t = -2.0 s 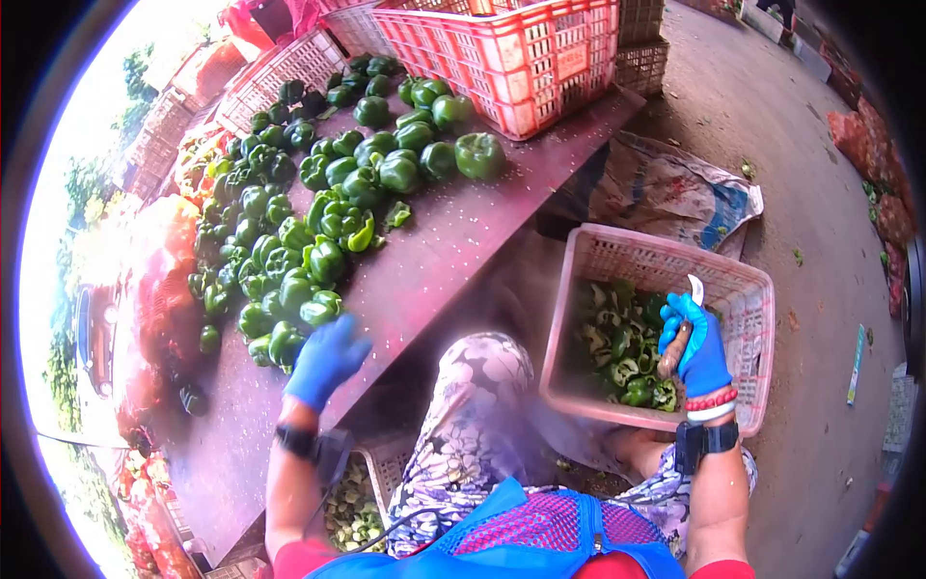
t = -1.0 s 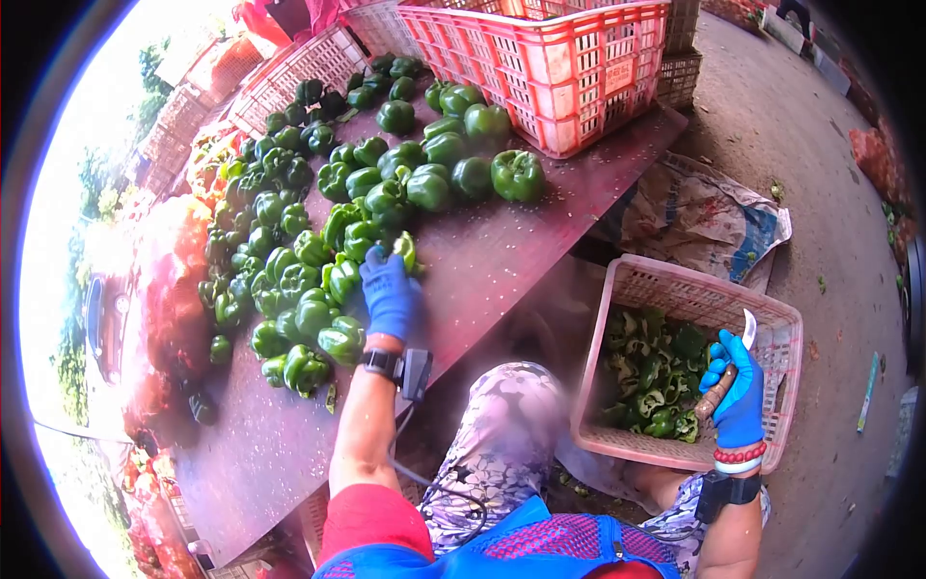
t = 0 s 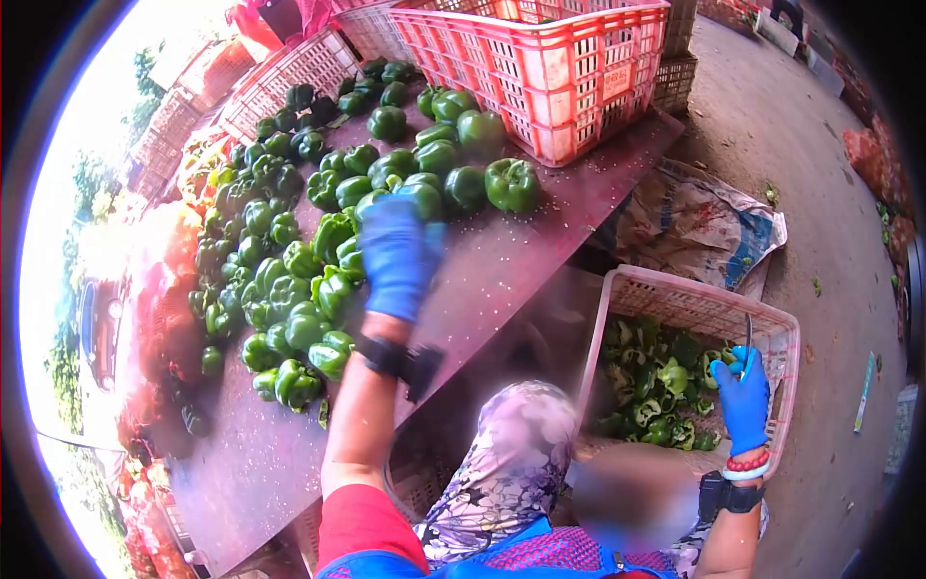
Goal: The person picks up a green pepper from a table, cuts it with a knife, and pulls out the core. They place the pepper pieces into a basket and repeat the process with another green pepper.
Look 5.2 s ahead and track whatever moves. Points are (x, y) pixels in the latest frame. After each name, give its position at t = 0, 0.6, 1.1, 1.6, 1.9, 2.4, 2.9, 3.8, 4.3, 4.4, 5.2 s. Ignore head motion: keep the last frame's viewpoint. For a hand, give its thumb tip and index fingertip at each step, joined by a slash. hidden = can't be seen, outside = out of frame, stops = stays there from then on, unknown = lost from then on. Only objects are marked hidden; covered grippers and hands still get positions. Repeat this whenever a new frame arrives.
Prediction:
curved knife with wooden handle: (748, 347) (682, 357) (727, 368) (753, 367) (752, 360) (725, 359) (738, 369) (746, 377) (742, 355) (751, 358) (750, 349)
green bell pepper: (357, 256) (528, 292) (689, 363) (690, 343) (703, 345) (697, 351) (696, 364) (719, 354) (712, 353) (701, 362) (719, 343)
left hand: (439, 225)/(421, 189) (539, 275)/(534, 248) (687, 368)/(696, 341) (677, 364)/(687, 341) (702, 349)/(708, 333) (684, 368)/(687, 358) (706, 383)/(713, 372) (722, 366)/(727, 349) (703, 379)/(707, 367) (703, 374)/(709, 362) (732, 357)/(720, 350)
right hand: (722, 360)/(734, 348) (662, 371)/(647, 343) (692, 387)/(705, 346) (742, 375)/(722, 360) (719, 367)/(732, 349) (700, 370)/(707, 343) (717, 391)/(725, 373) (749, 352)/(723, 367) (726, 358)/(721, 364) (736, 350)/(720, 359) (731, 349)/(724, 348)

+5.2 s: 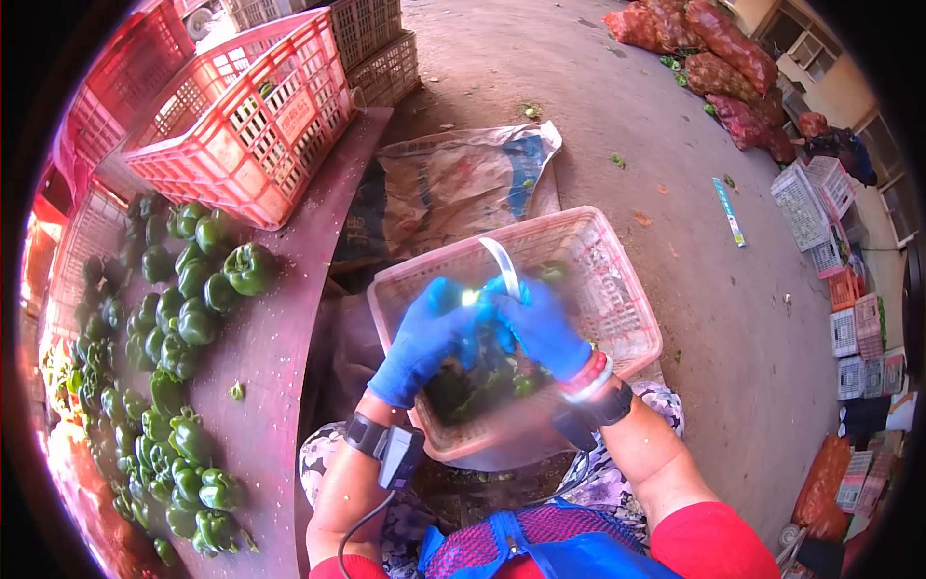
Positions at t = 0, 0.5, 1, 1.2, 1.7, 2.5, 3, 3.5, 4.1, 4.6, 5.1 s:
curved knife with wooden handle: (509, 281) (517, 371) (522, 324) (505, 334) (432, 343) (510, 302) (525, 302) (462, 351) (485, 286) (513, 286) (485, 294)
green bell pepper: (220, 489) (220, 489) (220, 489) (220, 491) (372, 363) (446, 328) (489, 324) (485, 373) (477, 325) (408, 296) (492, 317)
left hand: (483, 304)/(475, 303) (486, 350)/(457, 332) (283, 571)/(266, 569) (219, 499)/(213, 505) (396, 391)/(333, 320) (427, 301)/(436, 294) (451, 316)/(443, 303) (485, 373)/(491, 370) (469, 319)/(470, 311) (378, 279)/(416, 278) (464, 317)/(476, 307)
right hand: (485, 296)/(481, 297) (483, 322)/(483, 347) (494, 304)/(490, 303) (491, 280)/(460, 286) (416, 379)/(397, 326) (475, 343)/(494, 267) (493, 354)/(511, 293) (472, 395)/(465, 346) (467, 340)/(476, 296) (492, 333)/(504, 278) (477, 329)/(467, 294)

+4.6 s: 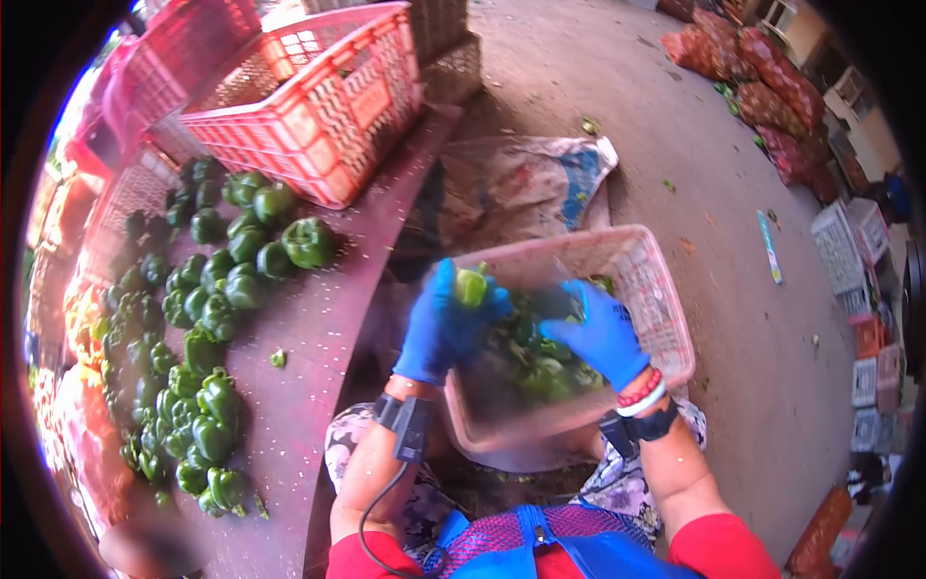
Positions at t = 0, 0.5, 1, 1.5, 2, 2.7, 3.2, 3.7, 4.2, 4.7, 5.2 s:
curved knife with wooden handle: (570, 289) (545, 293) (541, 289) (546, 317) (547, 348) (502, 338) (481, 338) (535, 326) (561, 314) (561, 307) (551, 317)
green bell pepper: (470, 287) (549, 315) (533, 312) (251, 534) hidden hidden hidden hidden hidden hidden hidden
green bell pepper: (226, 488) (226, 488) (226, 488) (226, 488) (226, 468) (284, 386) (470, 328) (451, 324) (505, 363) (461, 302) (523, 330)
left hand: (445, 266)/(481, 270) (526, 311)/(535, 305) (522, 336)/(503, 317) (270, 535)/(252, 525) (230, 481)/(208, 452) (289, 406)/(283, 372) (506, 367)/(461, 310) (468, 342)/(449, 309) (490, 373)/(510, 325) (440, 291)/(458, 269) (510, 341)/(504, 313)
right hand: (545, 331)/(562, 282) (534, 325)/(528, 291) (520, 315)/(522, 311) (542, 343)/(543, 333) (535, 313)/(515, 317) (482, 355)/(469, 337) (488, 366)/(512, 293) (511, 353)/(522, 306) (539, 346)/(512, 309) (560, 343)/(543, 296) (534, 356)/(539, 310)

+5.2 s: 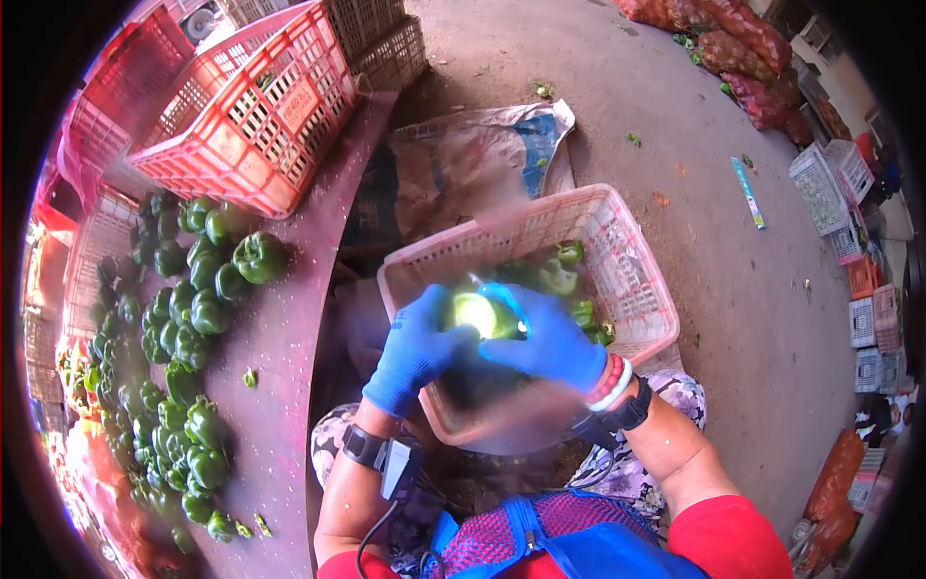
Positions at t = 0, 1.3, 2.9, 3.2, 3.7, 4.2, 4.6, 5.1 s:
curved knife with wooden handle: (499, 300) (495, 281) (470, 311) (544, 275) (505, 297) (506, 303) (506, 300) (504, 260)
green bell pepper: (477, 316) (447, 293) hidden hidden hidden hidden hidden hidden
green bell pepper: hidden hidden (187, 439) (187, 439) (195, 417) (204, 394) (198, 357) (437, 303)
small pale pepper scrap: (249, 378) (249, 378) hidden (283, 295) hidden hidden hidden hidden
pepper core scrap with dark leaf: hidden hidden hidden hidden (234, 369) (264, 351) stops
left hand: (464, 330)/(454, 300) (459, 296)/(463, 288) (274, 349)/(270, 353) (274, 316)/(266, 298) (246, 399)/(228, 387) (207, 397)/(206, 393) (201, 371)/(202, 344) (427, 300)/(439, 279)
right hand: (485, 345)/(486, 293) (474, 296)/(455, 302) (469, 334)/(474, 318) (526, 249)/(517, 245) (489, 269)/(477, 273) (489, 269)/(477, 275) (489, 269)/(477, 273) (472, 284)/(469, 274)

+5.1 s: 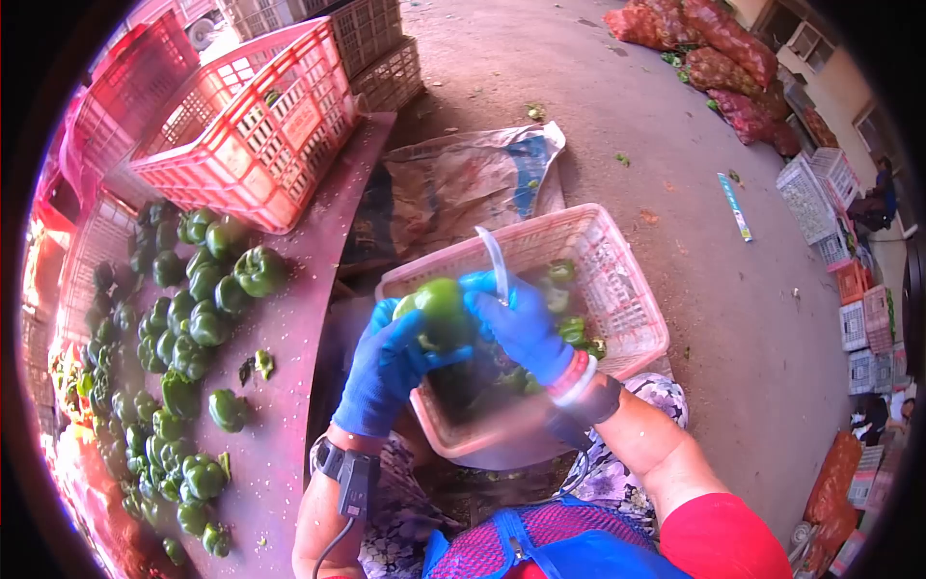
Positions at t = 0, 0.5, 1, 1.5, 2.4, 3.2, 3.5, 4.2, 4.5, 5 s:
curved knife with wooden handle: (499, 275) (471, 307) (564, 266) (517, 277) (452, 274) (511, 292) (527, 316) (528, 300) (520, 309) (512, 313)
green bell pepper: (438, 314) (498, 339) (465, 353) (484, 321) hidden (332, 403) hidden hidden hidden hidden
left hand: (428, 311)/(438, 293) (481, 309)/(477, 327) (461, 316)/(464, 311) (483, 332)/(490, 328) (424, 277)/(433, 288) (323, 399)/(340, 386) (293, 520)/(285, 524) (259, 355)/(247, 339) (282, 492)/(276, 488) (229, 462)/(223, 460)
right hand: (469, 298)/(466, 289) (475, 337)/(482, 321) (544, 283)/(528, 281) (498, 303)/(489, 299) (471, 305)/(477, 289) (512, 322)/(510, 292) (500, 287)/(486, 291) (511, 258)/(497, 266) (501, 264)/(488, 273) (490, 273)/(480, 281)

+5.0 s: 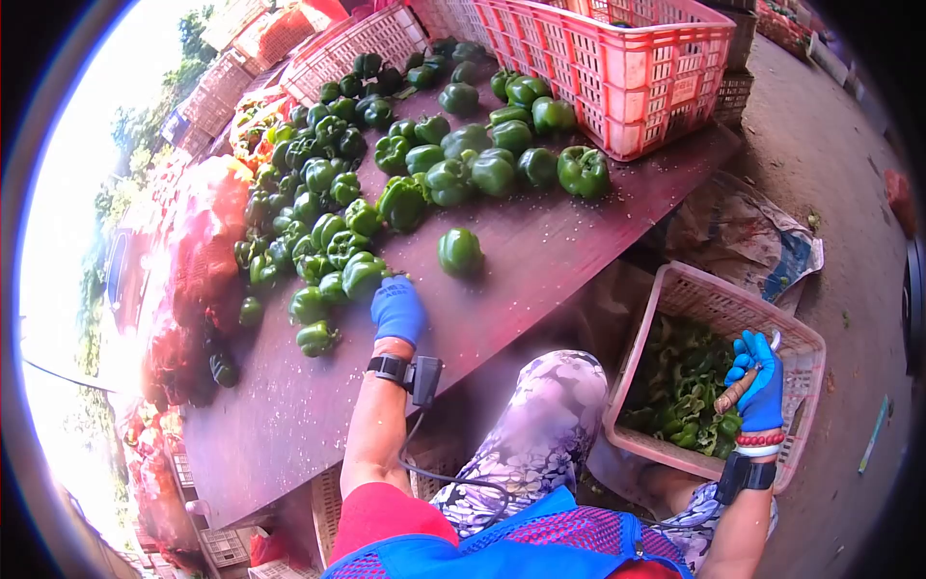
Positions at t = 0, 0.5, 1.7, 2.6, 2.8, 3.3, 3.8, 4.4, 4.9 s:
curved knife with wooden handle: (750, 375) (746, 380) (716, 374) (754, 376) (776, 359) (782, 375) (743, 355) (800, 344) (754, 352)
green bell pepper: (460, 253) (460, 253) (673, 307) (725, 351) (725, 366) (736, 319) (727, 372) (780, 328) (732, 351)
thin green pepper scrap: (401, 278) (424, 315) hidden hidden hidden hidden hidden hidden hidden
left hand: (408, 293)/(402, 286) (420, 325)/(410, 317) (687, 329)/(686, 294) (721, 377)/(731, 328) (722, 380)/(736, 337) (733, 310)/(744, 288) (726, 382)/(737, 361) (727, 360)/(726, 333) (736, 372)/(740, 360)
right hand: (761, 334)/(747, 333) (758, 335)/(744, 335) (702, 377)/(722, 322) (730, 384)/(745, 329) (736, 376)/(748, 335) (765, 366)/(774, 341) (732, 380)/(736, 367) (783, 332)/(768, 328) (738, 369)/(721, 396)

